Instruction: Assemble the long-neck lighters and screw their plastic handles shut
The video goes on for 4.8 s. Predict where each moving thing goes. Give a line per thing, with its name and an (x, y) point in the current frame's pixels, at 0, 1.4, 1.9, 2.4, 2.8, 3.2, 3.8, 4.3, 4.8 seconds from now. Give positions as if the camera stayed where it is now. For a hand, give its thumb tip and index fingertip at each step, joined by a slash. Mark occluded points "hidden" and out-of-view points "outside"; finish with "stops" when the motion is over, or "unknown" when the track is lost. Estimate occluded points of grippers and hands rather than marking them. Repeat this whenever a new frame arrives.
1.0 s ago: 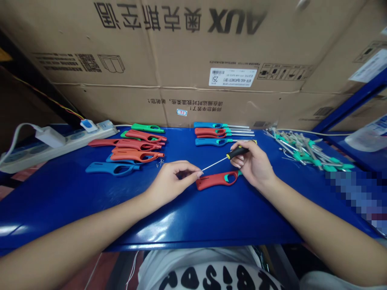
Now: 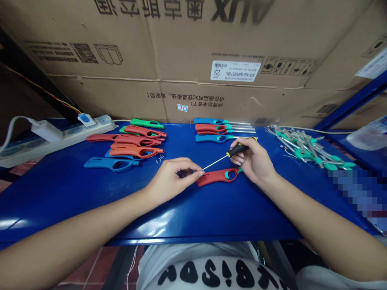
black and yellow screwdriver: (230, 153) (222, 155) (219, 154) (218, 154) (218, 155) (215, 157) (216, 157) (213, 154) (219, 158)
left hand: (203, 173)/(203, 175) (213, 193)/(212, 193) (205, 189)/(211, 170) (203, 187)/(211, 171) (203, 187)/(211, 172) (203, 186)/(208, 175) (203, 187)/(205, 185) (205, 187)/(207, 183) (208, 192)/(211, 182)
right hand: (238, 140)/(234, 148) (213, 163)/(220, 132) (215, 156)/(226, 128) (215, 154)/(221, 131) (217, 154)/(221, 131) (214, 168)/(215, 135) (213, 166)/(216, 133) (210, 165)/(210, 129) (209, 167)/(208, 141)

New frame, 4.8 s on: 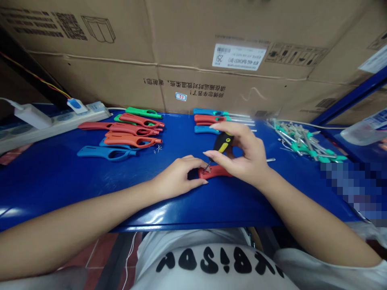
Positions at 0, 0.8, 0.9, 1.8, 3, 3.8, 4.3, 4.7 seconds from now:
right hand: (209, 156)/(210, 128) (223, 148)/(212, 119) (227, 142)/(214, 111) (216, 153)/(210, 131) (222, 148)/(207, 128) (216, 154)/(210, 133) (223, 146)/(208, 126) (228, 144)/(209, 127)

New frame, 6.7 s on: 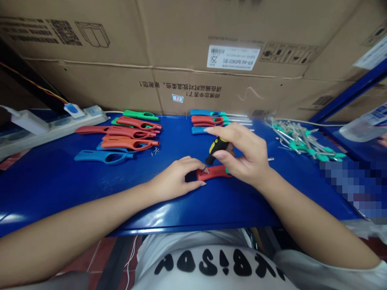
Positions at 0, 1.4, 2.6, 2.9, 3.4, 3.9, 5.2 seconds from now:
black and yellow screwdriver: (216, 148) (210, 153) (232, 128) (282, 115) (283, 123) (265, 134) (263, 135)
red long-neck lighter: (219, 172) (214, 172) (218, 170) (219, 170) (220, 132) (213, 125) (214, 127)
left hand: (205, 184)/(208, 173) (205, 182)/(204, 176) (198, 182)/(207, 172) (200, 178)/(200, 172) (206, 136)/(202, 140) (202, 126)/(199, 127) (135, 121)/(134, 121)
right hand: (213, 153)/(205, 135) (208, 152)/(199, 146) (239, 126)/(239, 102) (272, 118)/(270, 109) (277, 124)/(273, 121) (262, 139)/(256, 132) (261, 137)/(254, 134)

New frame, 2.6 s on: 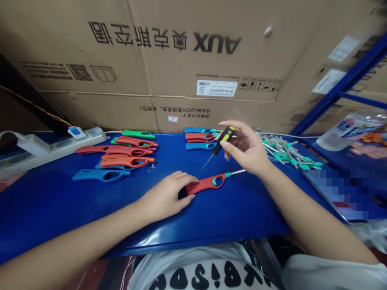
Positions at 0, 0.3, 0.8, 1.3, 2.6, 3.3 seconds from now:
black and yellow screwdriver: (218, 146) (261, 132) (266, 137) (253, 147) (251, 148) hidden
red long-neck lighter: (211, 183) (212, 182) (211, 148) (205, 141) stops
left hand: (192, 195)/(201, 185) (194, 192)/(195, 186) (199, 151)/(196, 156) (196, 142)/(193, 143) (135, 141)/(133, 141) (108, 147)/(114, 143)
right hand: (223, 144)/(222, 125) (253, 134)/(251, 127) (260, 139)/(257, 136) (250, 152)/(244, 146) (249, 150)/(243, 148) (235, 154)/(227, 156)

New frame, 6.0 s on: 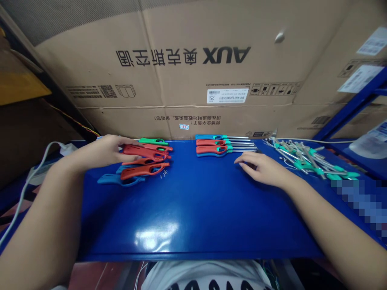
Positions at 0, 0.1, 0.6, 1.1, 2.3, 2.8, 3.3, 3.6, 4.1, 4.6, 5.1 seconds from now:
red handle shell half: (147, 151) (151, 152) (210, 187) (212, 178) (212, 181) (203, 171) stops
red handle shell half: (147, 154) (151, 155) (210, 191) (213, 182) (216, 202) (216, 199) (217, 198) (217, 198) (217, 195) (208, 185) (206, 182)
metal lighter neck with wires: hidden hidden hidden hidden hidden hidden hidden hidden (292, 146) (267, 138) (226, 183)
orange handle shell: (143, 171) (143, 171) (143, 171) (143, 171) (153, 167) (146, 160) (148, 160) (140, 161) stops
left hand: (143, 159)/(142, 149) (148, 159)/(147, 149) (205, 196)/(209, 186) (206, 192)/(208, 177) (161, 173)/(163, 162) (155, 163)/(155, 160) (160, 161)/(165, 154) (201, 195)/(202, 183) (204, 205)/(214, 192) (195, 189)/(202, 182) (205, 191)/(207, 171)
right hand: (241, 165)/(235, 165) (239, 165)/(232, 164) (225, 193)/(226, 191) (228, 180)/(228, 180) (229, 194)/(226, 188) (226, 189)/(227, 189) (272, 147)/(270, 145) (287, 158)/(289, 157) (287, 145)/(288, 147) (264, 142)/(268, 144) (225, 186)/(227, 189)

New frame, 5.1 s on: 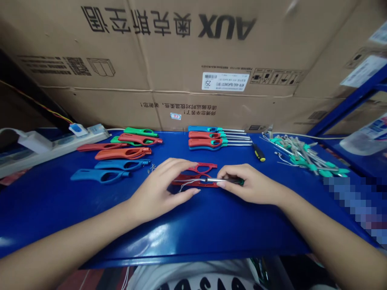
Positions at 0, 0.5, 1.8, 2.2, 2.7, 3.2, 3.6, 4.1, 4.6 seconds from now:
red handle shell half: (195, 182) (195, 182) (195, 182) (195, 182) (195, 182) (200, 181) stops
metal lighter neck with wires: (220, 180) (213, 191) (223, 187) (230, 177) (225, 181) (222, 182) (225, 181) (225, 184) (223, 184)
left hand: (197, 190)/(199, 168) (197, 196)/(203, 192) (203, 199)/(207, 181) (199, 180)/(200, 179) (194, 179)/(196, 177) (192, 177)/(194, 173) (193, 178)/(196, 176) (194, 178)/(198, 177) (196, 179)/(199, 179)
right hand: (219, 184)/(220, 186) (211, 194)/(209, 198) (210, 191)/(231, 196) (220, 179)/(239, 184) (217, 186)/(224, 187) (221, 184)/(221, 186) (224, 182)/(223, 184) (226, 184)/(227, 187) (226, 183)/(229, 190)

